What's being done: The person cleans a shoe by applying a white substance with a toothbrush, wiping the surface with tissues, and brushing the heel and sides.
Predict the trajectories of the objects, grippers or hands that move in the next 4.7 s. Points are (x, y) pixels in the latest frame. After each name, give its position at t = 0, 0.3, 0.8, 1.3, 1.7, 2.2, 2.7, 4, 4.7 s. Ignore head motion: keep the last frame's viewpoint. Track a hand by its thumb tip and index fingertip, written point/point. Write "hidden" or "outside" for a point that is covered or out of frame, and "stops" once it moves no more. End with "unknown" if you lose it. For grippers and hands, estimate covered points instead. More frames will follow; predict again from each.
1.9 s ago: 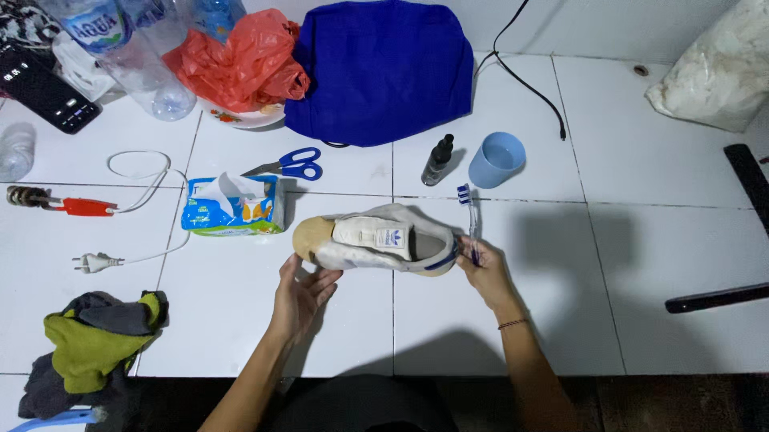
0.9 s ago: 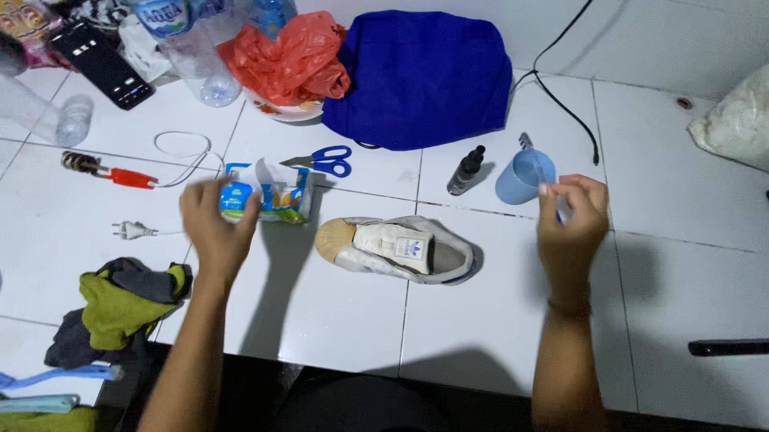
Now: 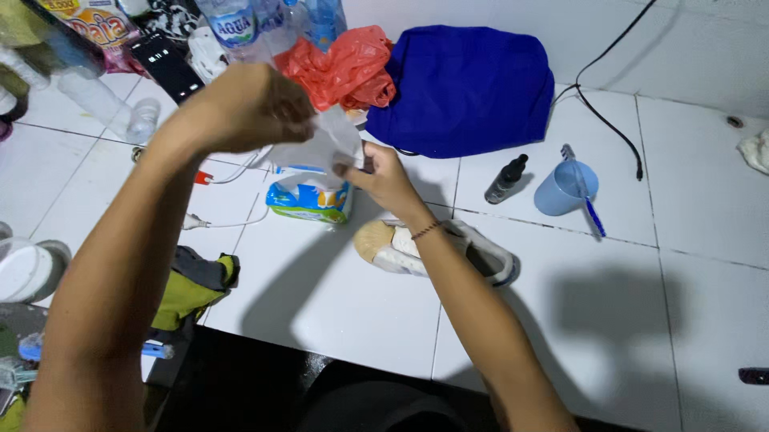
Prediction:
white tissue sheet: (317, 146) (371, 159) (464, 251) (482, 279) (451, 302) (458, 339) (471, 312) (472, 285) (468, 291)
left hand: (309, 141)/(308, 134) (257, 105)/(289, 103) (394, 187)/(423, 180) (458, 264)/(466, 245) (434, 295)/(433, 288) (449, 338)/(446, 334) (447, 317)/(452, 312) (434, 290)/(440, 287) (441, 287)/(439, 277)
right hand: (335, 174)/(334, 159) (395, 176)/(399, 154) (494, 243)/(497, 232) (533, 255)/(519, 251) (512, 286)/(498, 271) (495, 349)/(493, 333) (508, 325)/(509, 319) (523, 288)/(532, 279) (508, 288)/(521, 281)

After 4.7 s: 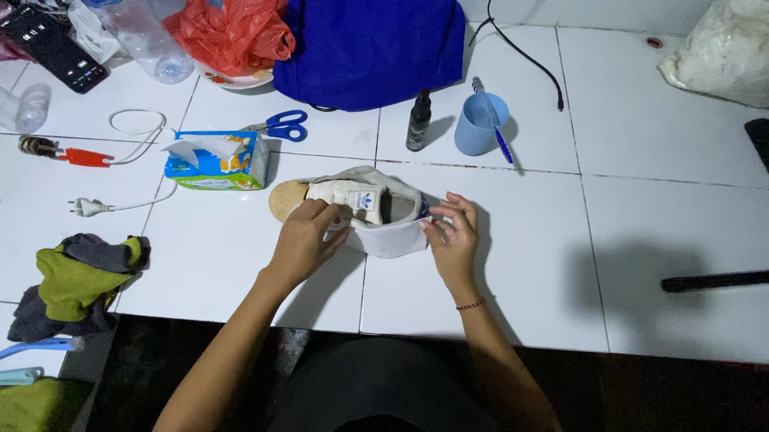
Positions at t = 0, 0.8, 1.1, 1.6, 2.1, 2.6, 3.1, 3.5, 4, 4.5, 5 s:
blue and clear toothbrush: (494, 121) (494, 121) (494, 121) (494, 121) (494, 121) (494, 121) (494, 121) (494, 121) (490, 109) (502, 126) (453, 181)
white tissue sheet: (389, 239) (393, 228) (393, 228) (394, 225) (394, 224) (395, 224) (397, 225) (402, 232) (403, 225) (401, 209) (413, 197)
left hand: (349, 233)/(345, 223) (349, 233)/(346, 221) (347, 233)/(346, 222) (352, 232)/(346, 221) (357, 234)/(348, 216) (282, 195)/(287, 187) (266, 195)/(273, 202) (280, 200)/(281, 207) (287, 201)/(282, 206) (284, 188)/(290, 209) (286, 184)/(295, 211)
right hand: (422, 227)/(433, 219) (430, 215)/(440, 210) (430, 220)/(431, 214) (427, 245)/(442, 206) (422, 249)/(446, 207) (455, 228)/(490, 197) (458, 186)/(437, 194) (465, 178)/(437, 191) (496, 140)/(505, 120) (516, 144)/(515, 135) (483, 193)/(472, 182)

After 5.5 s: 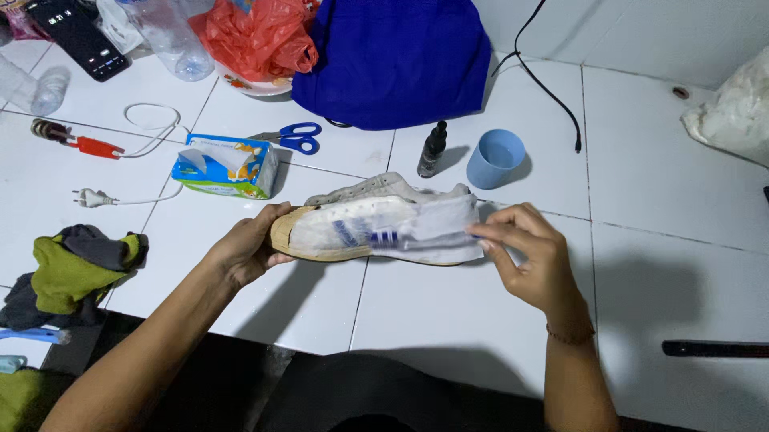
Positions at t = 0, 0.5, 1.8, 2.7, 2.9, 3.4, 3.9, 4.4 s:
white sneaker with tan toe cap: (375, 223) (375, 215) (367, 212) (362, 212) (368, 215) (363, 216) (360, 215) (358, 211)
blue and clear toothbrush: (439, 236) (441, 245) (457, 259) (554, 179) (490, 209) (485, 213) (487, 202) (511, 194)
white tissue sheet: (433, 229) (432, 215) (427, 211) (422, 200) (431, 210) (426, 218) (423, 219) (424, 202)
left hand: (292, 206)/(299, 231) (288, 205)/(298, 227) (280, 204)/(291, 228) (272, 221)/(285, 236) (280, 216)/(292, 233) (280, 211)/(287, 232) (273, 209)/(281, 216) (260, 213)/(276, 230)
right hand: (484, 245)/(469, 236) (485, 252)/(469, 243) (494, 265)/(483, 252) (579, 213)/(569, 209) (516, 230)/(515, 231) (512, 227)/(516, 236) (514, 220)/(525, 219) (529, 232)/(520, 234)

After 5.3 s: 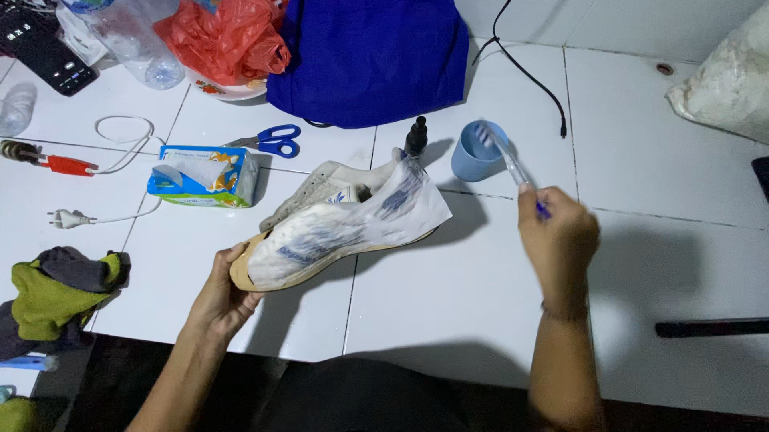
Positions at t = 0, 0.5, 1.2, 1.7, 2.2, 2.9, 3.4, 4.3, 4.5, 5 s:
blue and clear toothbrush: (513, 167) (511, 148) (466, 210) (483, 226) (458, 233) (465, 231) (424, 237) (431, 226) (501, 174) (507, 143)
white tissue sheet: (404, 205) (398, 197) (399, 192) (396, 186) (396, 188) (397, 184) (399, 181) (385, 175) (382, 179) (389, 199)
left hand: (244, 248)/(264, 258) (256, 265)/(273, 268) (264, 259)/(278, 261) (262, 258)/(277, 262) (264, 257)/(279, 264) (264, 259)/(275, 261) (272, 265)/(286, 266) (267, 267)/(282, 270) (259, 269)/(274, 275) (254, 262)/(265, 270)
right hand: (536, 193)/(535, 212) (532, 161)/(540, 183) (482, 243)/(476, 244) (489, 265)/(480, 266) (472, 270)/(471, 269) (460, 279)/(455, 275) (420, 277)/(421, 278) (437, 261)/(440, 260) (505, 203)/(512, 227) (512, 150)/(529, 161)

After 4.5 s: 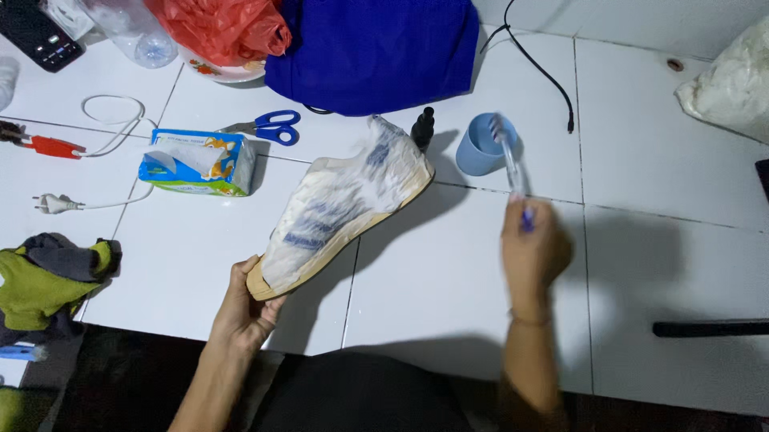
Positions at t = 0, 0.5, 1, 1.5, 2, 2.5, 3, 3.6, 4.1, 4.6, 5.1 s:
white sneaker with tan toe cap: (341, 209) (339, 217) (357, 211) (357, 216) (355, 216) (352, 216) (353, 217) (354, 223) (370, 263) (352, 241) (338, 272)
blue and clear toothbrush: (512, 172) (518, 138) (495, 207) (467, 205) (469, 221) (480, 220) (486, 215) (526, 201) (475, 245) (450, 244) (500, 120)
white tissue sheet: (386, 172) (393, 192) (405, 192) (407, 194) (405, 193) (402, 191) (404, 191) (403, 218) (371, 306) (331, 272) (333, 274)
left hand: (257, 262)/(273, 268) (252, 255)/(263, 263) (263, 248)/(276, 250) (265, 251)/(278, 263) (262, 251)/(276, 266) (257, 252)/(274, 261) (259, 252)/(276, 260) (249, 236)/(268, 250) (322, 186)/(338, 183) (364, 161)/(358, 165) (338, 126)/(336, 121)
right hand: (514, 201)/(520, 226) (523, 146)/(540, 158) (521, 216)/(517, 197) (493, 208)/(491, 191) (491, 230)/(490, 215) (505, 228)/(503, 212) (505, 223)/(505, 210) (531, 218)/(529, 217) (473, 268)/(455, 275) (449, 274)/(425, 270) (502, 149)/(509, 163)

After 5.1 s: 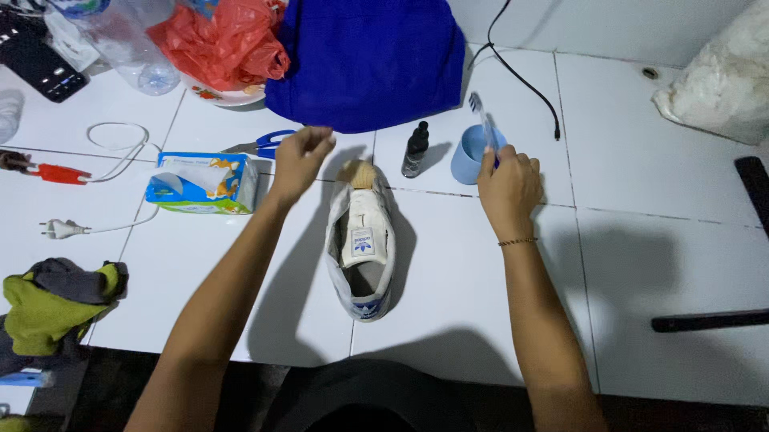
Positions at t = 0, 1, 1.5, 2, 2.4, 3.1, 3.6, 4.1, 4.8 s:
blue and clear toothbrush: (488, 130) (485, 167) stops
white tissue sheet: (193, 175) (171, 139) (200, 148) (327, 180) (391, 187) (390, 252) (401, 260) (352, 385) (370, 322)
left hand: (335, 142)/(333, 137) (156, 108)/(165, 109) (206, 89)/(199, 101) (270, 194)/(278, 116) (328, 191)/(324, 179) (331, 232)/(330, 214) (335, 267)/(336, 257) (297, 378)/(306, 359) (319, 340)/(322, 332)
right hand: (492, 157)/(499, 170) (398, 187)/(410, 158) (226, 206)/(272, 112) (367, 173)/(368, 141) (414, 187)/(407, 170) (453, 255)/(453, 215) (465, 284)/(468, 280) (411, 377)/(408, 369) (412, 321)/(411, 310)

